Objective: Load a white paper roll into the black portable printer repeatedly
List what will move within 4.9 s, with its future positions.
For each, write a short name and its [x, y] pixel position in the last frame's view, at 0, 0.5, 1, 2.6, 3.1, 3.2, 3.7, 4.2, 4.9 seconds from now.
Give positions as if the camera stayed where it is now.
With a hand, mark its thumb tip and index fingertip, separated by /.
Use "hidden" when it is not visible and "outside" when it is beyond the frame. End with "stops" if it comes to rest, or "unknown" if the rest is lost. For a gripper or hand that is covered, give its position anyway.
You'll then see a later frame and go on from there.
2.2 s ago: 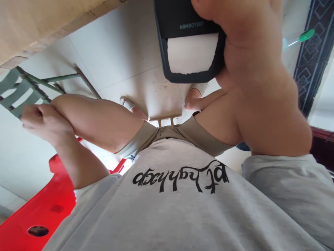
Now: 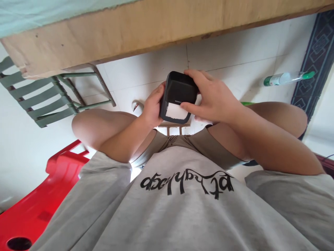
black portable printer: [178, 96] [186, 98] [188, 101] [188, 101] [183, 101] [182, 101] [179, 103] [181, 103] [184, 93]
white paper roll: [176, 112] [187, 101] [188, 102] hidden hidden hidden hidden hidden hidden
white paper roll: hidden hidden hidden outside outside outside [194, 23] [190, 91] [184, 98]
left hand: [162, 79]/[173, 85] [179, 87]/[182, 89] [184, 87]/[183, 91] [180, 92]/[181, 95] [174, 92]/[176, 96] [173, 92]/[175, 96] [171, 88]/[173, 95] [173, 88]/[173, 95] [183, 99]/[178, 92]
right hand: [183, 104]/[181, 74] [206, 82]/[195, 75] [194, 90]/[190, 97] outside unknown

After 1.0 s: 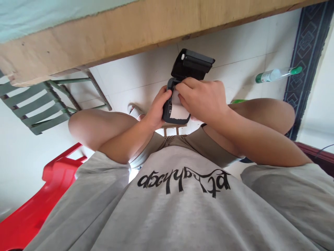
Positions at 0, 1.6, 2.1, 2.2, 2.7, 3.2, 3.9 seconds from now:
black portable printer: [178, 101] [178, 101] [173, 101] [173, 101] [169, 104] [172, 103] [174, 93]
white paper roll: hidden outside outside outside [177, 26] [181, 92] [176, 99]
left hand: [173, 87]/[173, 92] [169, 92]/[172, 95] [163, 93]/[167, 97] [162, 93]/[166, 97] [160, 89]/[163, 96] [162, 89]/[164, 95] [172, 99]/[168, 93]
right hand: [183, 90]/[180, 97] outside unknown

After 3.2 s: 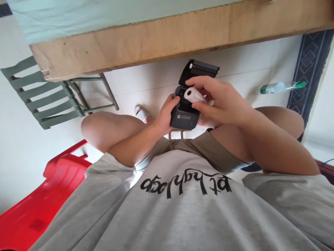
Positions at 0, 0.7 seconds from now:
black portable printer: [187, 106] [190, 97]
white paper roll: [194, 96] [188, 102]
left hand: [180, 93]/[179, 99] [189, 102]/[183, 97]
right hand: [194, 106]/[182, 88] [189, 114]/[191, 115]

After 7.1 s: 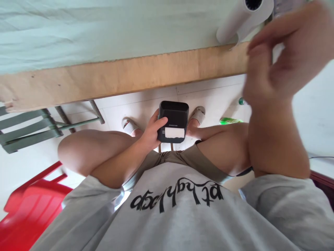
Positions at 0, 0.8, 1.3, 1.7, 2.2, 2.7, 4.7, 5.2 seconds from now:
black portable printer: [173, 121] [169, 131] [173, 131] [175, 130] [176, 128] [175, 124] [170, 125] [175, 125]
white paper roll: [241, 20] [241, 20] [241, 20] [241, 20] hidden hidden hidden [182, 111]
white paper roll: [174, 132] [172, 141] [176, 141] [178, 131] [178, 126] [177, 129] [171, 44] hidden
left hand: [169, 115]/[170, 112] [161, 116]/[167, 120] [166, 116]/[171, 120] [171, 117]/[172, 118] [172, 118]/[171, 120] [171, 118]/[170, 119] [164, 119]/[169, 122] [169, 115]/[170, 118]
right hand: [241, 59]/[228, 62] [169, 135]/[166, 108] [170, 137]/[165, 107] [181, 124]/[172, 109] [182, 115]/[183, 118] [182, 126]/[179, 117] unknown

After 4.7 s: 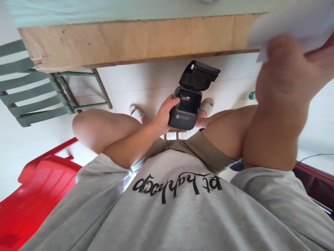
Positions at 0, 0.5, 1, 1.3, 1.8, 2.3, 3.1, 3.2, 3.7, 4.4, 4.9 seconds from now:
black portable printer: [188, 102] [190, 105] [193, 101] [193, 96] [196, 102] [192, 104] [190, 101] stops
white paper roll: hidden [197, 94] [192, 98] [190, 103] [195, 108] [190, 117] [188, 115] [188, 114] [187, 114] [190, 114] [187, 113]
left hand: [183, 94]/[187, 100] [186, 93]/[186, 98] [187, 92]/[187, 97] [192, 98]/[189, 96] [197, 108]/[190, 98] [194, 100]/[190, 97] [192, 98]/[186, 92] [192, 99]/[187, 93] [190, 96]/[187, 92] [182, 86]/[186, 94] [178, 84]/[183, 93]

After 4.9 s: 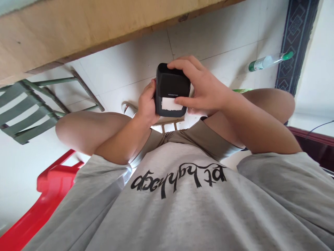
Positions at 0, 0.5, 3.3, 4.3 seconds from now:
black portable printer: [173, 89] [176, 89] [166, 102] [176, 82]
white paper roll: [172, 104] [178, 91] hidden hidden
white paper roll: hidden hidden [163, 69] [175, 88]
left hand: [155, 72]/[164, 82] [159, 73]/[169, 85] [153, 82]/[159, 88] [169, 79]/[169, 84]
right hand: [174, 101]/[165, 67] [190, 70]/[183, 60] [158, 52]/[156, 38] [175, 95]/[180, 97]

